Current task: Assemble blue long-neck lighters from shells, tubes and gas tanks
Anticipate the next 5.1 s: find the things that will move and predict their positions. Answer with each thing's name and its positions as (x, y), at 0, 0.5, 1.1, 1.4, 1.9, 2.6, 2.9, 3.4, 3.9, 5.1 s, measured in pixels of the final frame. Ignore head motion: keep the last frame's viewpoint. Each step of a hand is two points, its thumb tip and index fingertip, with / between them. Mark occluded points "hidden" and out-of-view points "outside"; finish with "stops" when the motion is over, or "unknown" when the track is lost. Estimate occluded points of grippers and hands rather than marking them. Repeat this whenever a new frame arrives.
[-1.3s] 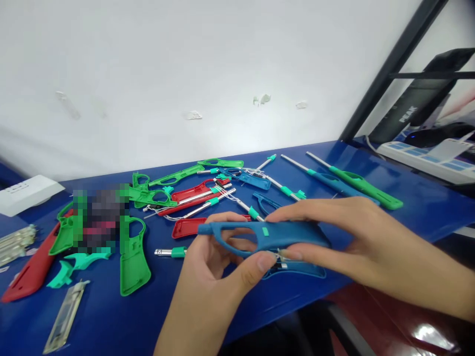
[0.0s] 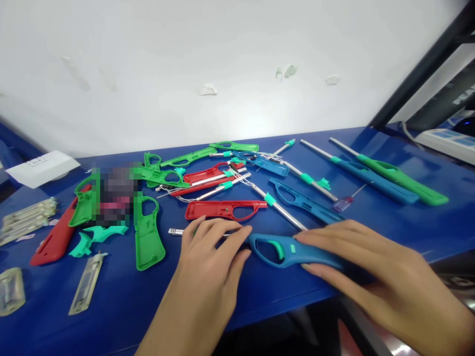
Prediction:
blue lighter shell cover: (295, 250) (299, 251) (301, 250) (301, 251) (303, 256) (306, 261) (309, 262) (318, 264) (323, 243) (327, 282)
blue lighter body with metal tube: (270, 250) (272, 250) (274, 249) (273, 250) (275, 255) (274, 262) (288, 263) (294, 263) (283, 220) (291, 241)
left hand: (240, 242)/(253, 231) (235, 243)/(255, 232) (238, 238)/(258, 232) (239, 239)/(259, 237) (233, 244)/(258, 242) (249, 270)/(271, 243) (271, 260)/(291, 255) (259, 260)/(295, 253) (255, 252)/(256, 217) (299, 253)/(296, 267)
right hand: (311, 264)/(297, 243) (315, 264)/(301, 241) (318, 262)/(304, 242) (322, 263)/(304, 249) (327, 263)/(306, 240) (323, 270)/(317, 256) (330, 267)/(321, 261) (320, 271)/(302, 263) (326, 260)/(330, 286) unknown

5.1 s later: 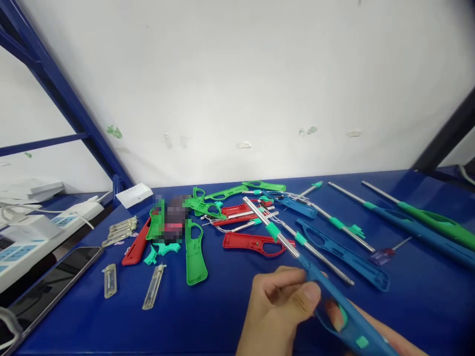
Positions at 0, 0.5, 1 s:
left hand: (324, 287)/(325, 305) (331, 284)/(326, 311) (324, 277)/(320, 295)

